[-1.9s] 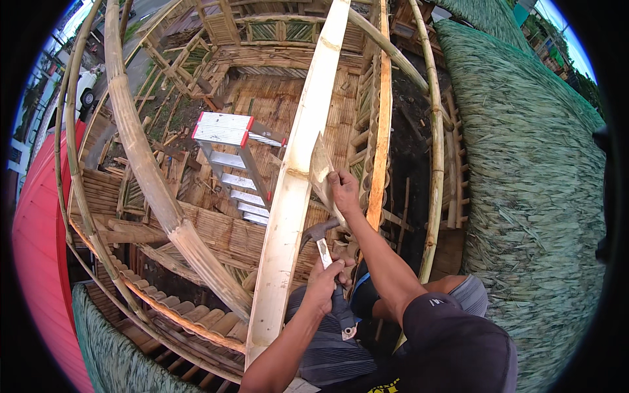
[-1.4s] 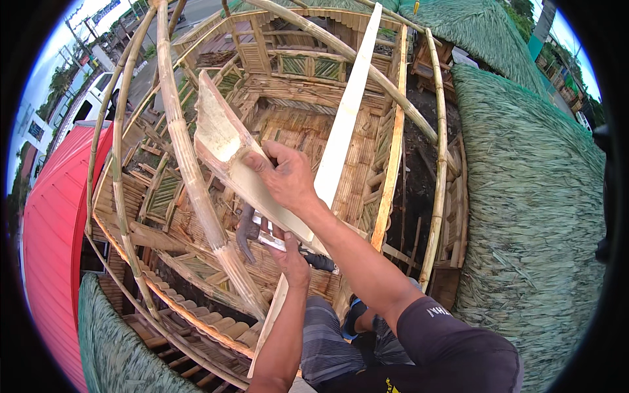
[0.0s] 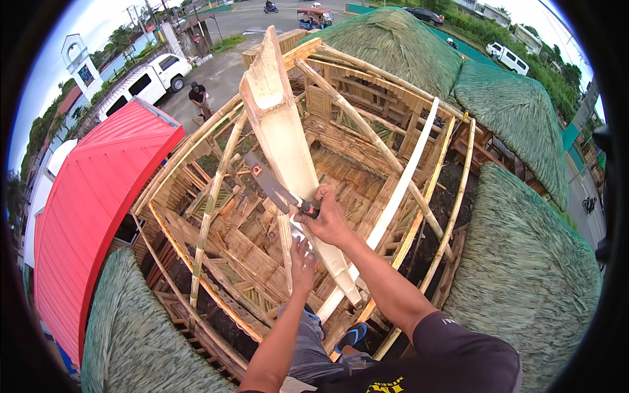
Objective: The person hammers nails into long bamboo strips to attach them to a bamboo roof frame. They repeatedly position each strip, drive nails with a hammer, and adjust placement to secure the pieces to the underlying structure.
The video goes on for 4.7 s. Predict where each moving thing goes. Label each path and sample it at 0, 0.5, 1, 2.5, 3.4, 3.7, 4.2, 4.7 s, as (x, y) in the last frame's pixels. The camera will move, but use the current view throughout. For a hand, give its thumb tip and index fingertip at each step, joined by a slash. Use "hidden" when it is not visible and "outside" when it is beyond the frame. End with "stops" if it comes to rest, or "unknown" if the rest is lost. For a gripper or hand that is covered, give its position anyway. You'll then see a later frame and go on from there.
claw hammer: (280, 192) (345, 220) (474, 205) (455, 287) (469, 190) (462, 159) (422, 128) (394, 120)
long split bamboo strip: (295, 172) (315, 149) (459, 175) (413, 277) (433, 189) (420, 166) (396, 144) (367, 130)
left hand: (319, 250)/(306, 237) (335, 206)/(327, 206) (429, 234)/(414, 195) (409, 293)/(420, 261) (405, 211)/(403, 188) (400, 189)/(393, 170) (393, 160)/(383, 147) (360, 155)/(351, 141)
right hand: (295, 218)/(318, 197) (353, 240)/(355, 221) (447, 210)/(443, 211) (449, 268)/(441, 264) (456, 183)/(452, 186) (450, 165)/(452, 166) (423, 137)/(423, 139) (401, 129)/(400, 127)

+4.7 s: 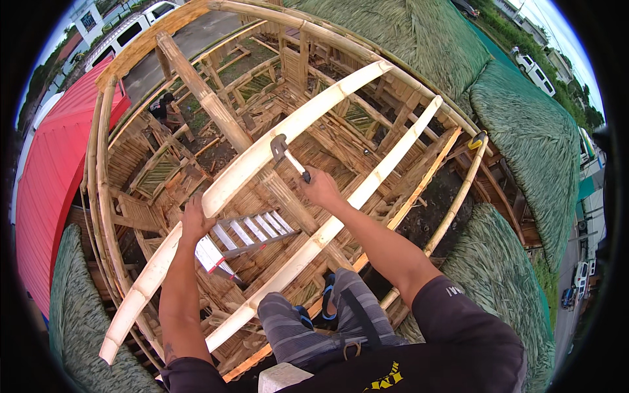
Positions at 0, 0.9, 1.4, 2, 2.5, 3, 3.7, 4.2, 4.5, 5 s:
claw hammer: (291, 158) (214, 140) (218, 140) (217, 141) (217, 140) (217, 139) (291, 113) (289, 110) (253, 143) (255, 155)
long split bamboo strip: (246, 167) (220, 149) (209, 159) (209, 159) (207, 161) (222, 146) (256, 125) (254, 129) (236, 140) (230, 140)
left hand: (213, 220)/(202, 193) (187, 201)/(178, 170) (197, 234)/(193, 217) (248, 352)/(239, 350) (238, 359)/(232, 354) (196, 154)/(197, 153) (219, 144)/(219, 144) (222, 148)/(220, 143) (223, 145)/(221, 140) (232, 140)/(231, 137)
right hand: (300, 182)/(303, 175) (230, 153)/(222, 132) (232, 153)/(223, 131) (233, 154)/(224, 132) (232, 153)/(224, 131) (232, 154)/(224, 132) (276, 116)/(285, 118) (275, 120)/(281, 121) (256, 150)/(261, 156) (255, 164)/(260, 171)

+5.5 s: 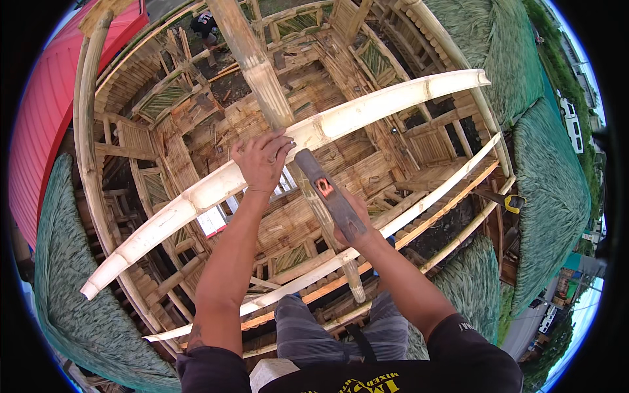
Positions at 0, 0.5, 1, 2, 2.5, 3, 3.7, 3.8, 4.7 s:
claw hammer: (331, 196) (335, 161) (323, 157) (367, 83) (376, 77) (424, 67) (466, 65) (465, 63) (464, 59)
long split bamboo strip: (283, 146) (284, 146) (287, 145) (332, 124) (342, 118) (367, 102) (390, 94) (349, 100) (354, 81)
left hand: (288, 145)/(286, 143) (274, 146)/(276, 132) (274, 147)/(275, 137) (287, 149)/(267, 137) (291, 142)/(263, 119) (360, 125)/(361, 87) (376, 126)/(368, 88) (410, 145)/(399, 122) (424, 233)/(421, 225)
right hand: (324, 208)/(329, 196) (326, 187)/(332, 185) (329, 184)/(337, 184) (381, 102)/(382, 88) (385, 95)/(388, 87) (426, 85)/(427, 75) (458, 72)/(459, 71) (457, 70)/(458, 68) (457, 62)/(457, 58)

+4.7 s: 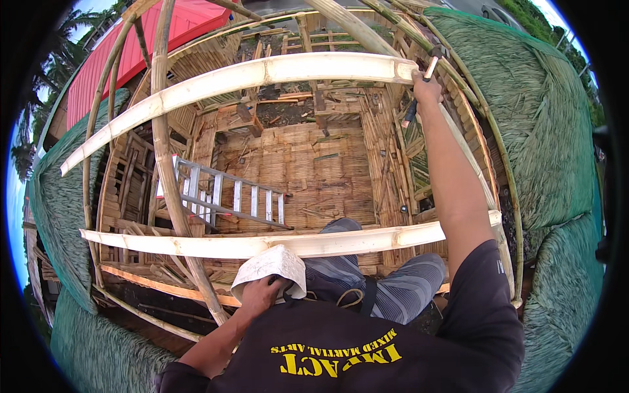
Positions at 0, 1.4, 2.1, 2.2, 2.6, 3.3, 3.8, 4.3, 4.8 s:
claw hammer: (429, 72) (428, 77) (447, 96) (456, 83) (479, 66) (443, 70) (503, 158) (439, 77) (434, 87)
long split bamboo strip: (236, 78) (243, 78) (261, 75) (262, 74) (261, 75) (258, 76) (254, 76) stops
left hand: (274, 290)/(279, 280) (380, 80)/(379, 74) (406, 62)/(404, 58) (407, 63)/(404, 59) (403, 77)/(406, 49) (397, 84)/(401, 50) (370, 72)/(377, 50) (369, 68)/(378, 53) (367, 73)/(377, 52)
right hand: (411, 73)/(420, 73) (410, 75)/(419, 77) (438, 121)/(441, 118) (441, 120)/(444, 117) (454, 105)/(455, 106) (436, 100)/(442, 105) (442, 107)/(450, 107) (431, 106)/(437, 114) (426, 105)/(432, 110)

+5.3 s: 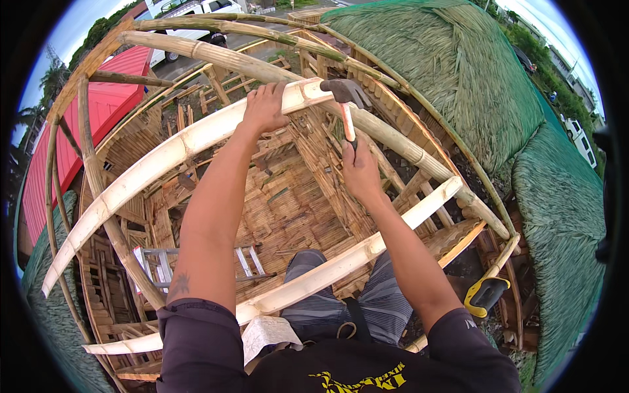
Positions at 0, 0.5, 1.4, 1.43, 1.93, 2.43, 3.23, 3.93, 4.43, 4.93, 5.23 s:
claw hammer: (347, 116) (249, 311) (271, 284) (276, 271) (372, 117) (348, 109) (400, 162) (345, 91) (342, 103) (245, 275) (233, 284)
left hand: (282, 117)/(283, 86) (253, 365)/(258, 355) (277, 337)/(273, 333) (272, 321)/(267, 316) (318, 85)/(316, 82) (311, 100)/(310, 83) (282, 113)/(280, 90) (281, 112)/(280, 90) (282, 113)/(280, 87) (248, 329)/(252, 327) (270, 349)/(267, 340)
right hand: (342, 149)/(349, 152) (271, 318)/(269, 307) (279, 301)/(279, 291) (284, 289)/(285, 282) (373, 147)/(368, 153) (355, 142)/(359, 146) (352, 122)/(356, 129) (339, 120)/(347, 127) (342, 133)/(348, 137) (261, 289)/(267, 279) (248, 298)/(256, 287)

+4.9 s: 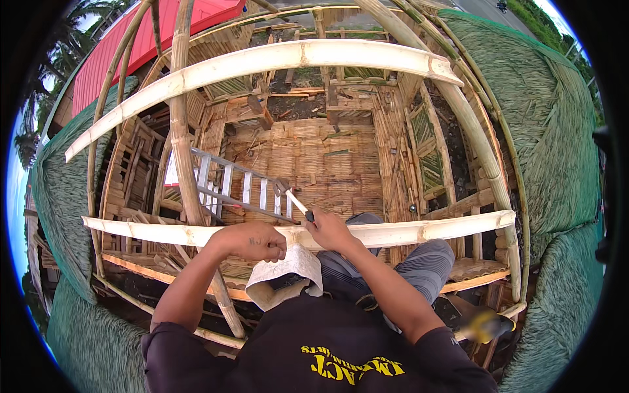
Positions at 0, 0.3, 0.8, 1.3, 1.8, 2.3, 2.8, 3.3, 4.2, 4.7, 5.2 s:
claw hammer: (297, 202) (281, 206) (294, 197) (292, 195) (296, 200) (189, 94) (146, 62) (163, 82) (162, 84) (187, 89) (165, 69)
left hand: (281, 254)/(284, 254) (280, 285)/(281, 276) (267, 288)/(265, 282) (280, 286)/(278, 281) (222, 213)/(218, 205) (171, 77)/(173, 74) (168, 79)/(170, 73) (166, 80)/(168, 73) (166, 83)/(170, 73) (171, 88)/(168, 81) (172, 95)/(172, 84)
right hand: (307, 222)/(316, 216) (290, 225)/(301, 219) (294, 216)/(307, 215) (295, 215)/(309, 217) (298, 222)/(309, 220) (201, 120)/(205, 107) (160, 88)/(171, 83) (174, 91)/(182, 87) (175, 96)/(185, 91) (199, 100)/(206, 94) (157, 83)/(169, 80)

